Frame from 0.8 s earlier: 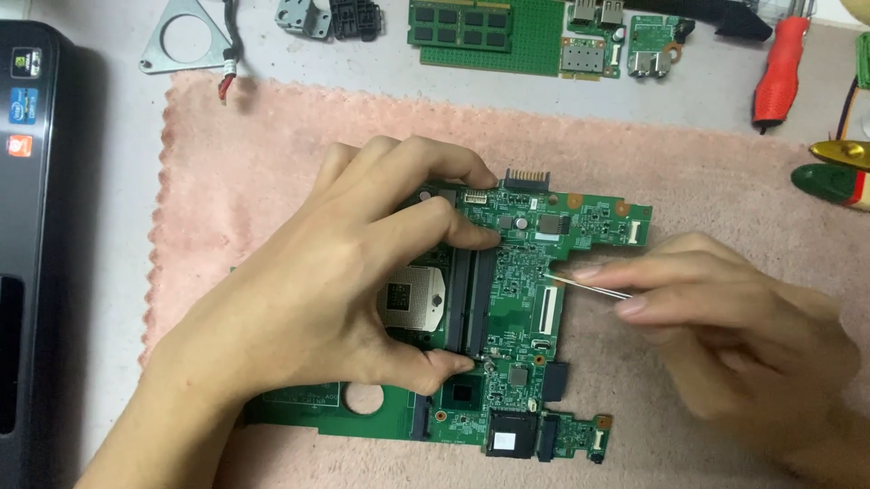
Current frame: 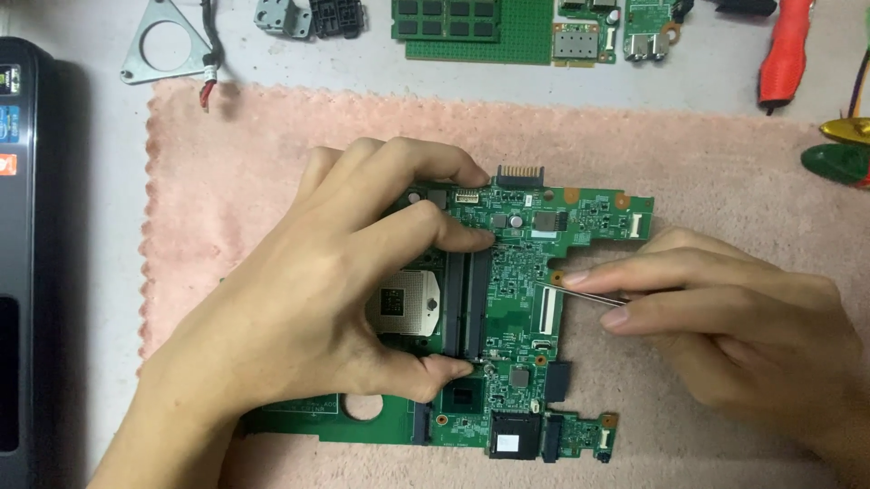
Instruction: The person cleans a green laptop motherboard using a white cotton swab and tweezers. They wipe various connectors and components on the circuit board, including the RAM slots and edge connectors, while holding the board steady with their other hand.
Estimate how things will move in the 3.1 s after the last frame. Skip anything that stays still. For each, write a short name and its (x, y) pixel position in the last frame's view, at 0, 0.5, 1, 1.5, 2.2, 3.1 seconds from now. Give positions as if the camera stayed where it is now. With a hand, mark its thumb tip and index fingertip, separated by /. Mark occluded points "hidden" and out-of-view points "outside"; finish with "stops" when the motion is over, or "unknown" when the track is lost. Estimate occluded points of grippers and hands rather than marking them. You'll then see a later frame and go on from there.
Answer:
thin metal tweezers: (598, 299) (607, 315) (584, 304) (570, 300) (563, 294) (559, 291)
right hand: (631, 306)/(609, 320) (659, 311)/(617, 339) (611, 322)/(589, 323) (588, 321)/(572, 317) (604, 301)/(568, 321) (593, 300)/(559, 313)

